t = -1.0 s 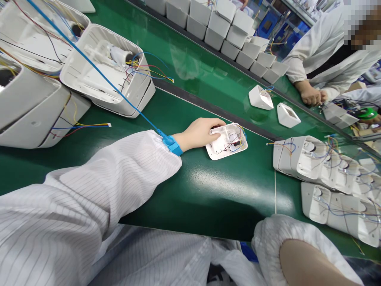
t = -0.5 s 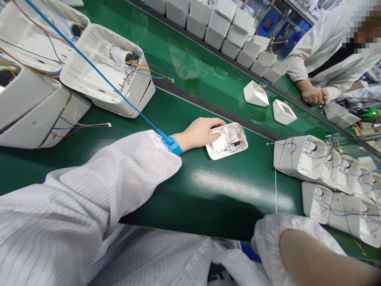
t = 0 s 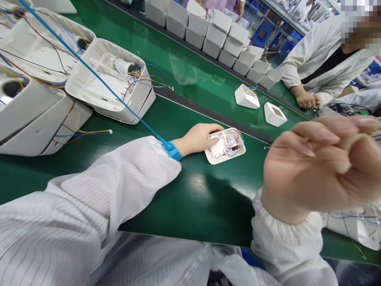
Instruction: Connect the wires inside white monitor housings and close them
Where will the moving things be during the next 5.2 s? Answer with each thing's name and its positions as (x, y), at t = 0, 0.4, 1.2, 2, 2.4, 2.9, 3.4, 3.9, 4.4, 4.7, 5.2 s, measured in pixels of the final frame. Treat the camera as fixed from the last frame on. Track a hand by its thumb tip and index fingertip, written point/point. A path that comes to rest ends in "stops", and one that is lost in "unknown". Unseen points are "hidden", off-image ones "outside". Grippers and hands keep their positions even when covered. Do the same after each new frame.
white monitor housing with colored wires: (247, 97) (247, 97) (234, 88) (267, 85) (261, 193) (270, 196) (303, 210) (322, 204) stops
right hand: (348, 130)/(345, 121) (322, 130)/(336, 121) (230, 101)/(234, 98) (273, 95)/(258, 103) (274, 196)/(270, 199) (249, 202)/(279, 188) (290, 217)/(314, 208) (315, 210)/(330, 206) (315, 211)/(318, 208) (320, 212)/(319, 208) (317, 208)/(316, 205)

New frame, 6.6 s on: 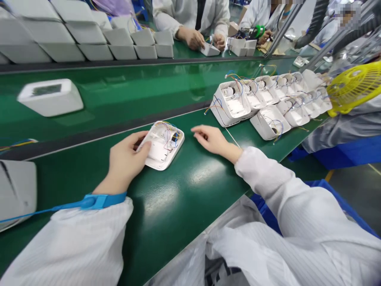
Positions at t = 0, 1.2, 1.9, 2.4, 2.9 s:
white monitor housing with circuit board and wires: (162, 145) (171, 140) (213, 137) (277, 115) (271, 120)
left hand: (148, 143)/(148, 133) (145, 137)/(138, 124) (150, 140)/(151, 134) (150, 140)/(152, 136) (151, 141)/(154, 137)
right hand: (196, 134)/(191, 132) (158, 156)/(170, 115) (214, 156)/(217, 129) (273, 122)/(285, 106) (273, 126)/(275, 117)

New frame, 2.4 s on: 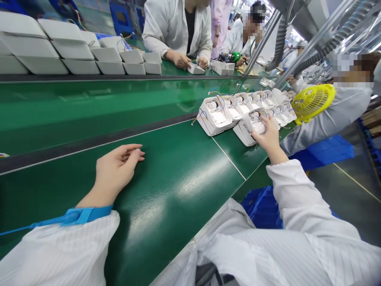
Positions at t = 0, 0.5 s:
right hand: (252, 131)/(260, 117) (253, 134)/(254, 126)

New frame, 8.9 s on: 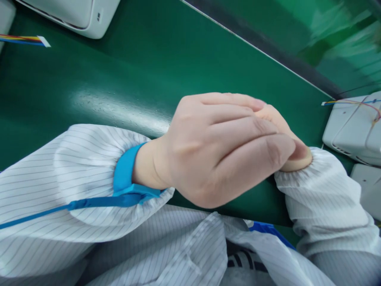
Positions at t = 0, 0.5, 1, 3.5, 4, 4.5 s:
left hand: (292, 150)/(272, 155) (288, 154)/(276, 161) (291, 148)/(268, 157) (260, 129)/(242, 151) (252, 131)/(242, 146) (256, 141)/(263, 135)

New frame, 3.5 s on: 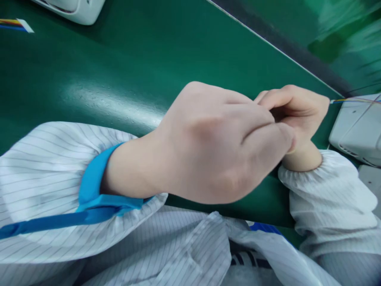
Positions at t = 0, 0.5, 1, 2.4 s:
left hand: (271, 126)/(246, 151) (261, 129)/(247, 145) (265, 140)/(271, 133) (295, 146)/(292, 160)
right hand: (272, 145)/(253, 115) (257, 126)/(250, 118) (265, 133)/(253, 117) unknown

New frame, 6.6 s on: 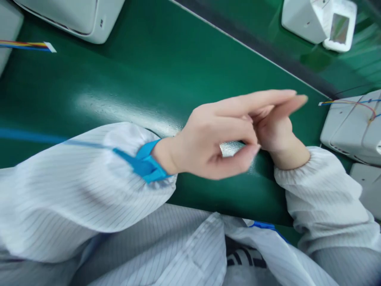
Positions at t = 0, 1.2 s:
white monitor housing with colored wires: (306, 17) outside
left hand: (264, 144)/(251, 157) (254, 148)/(239, 156)
right hand: (312, 69)/(236, 129) outside

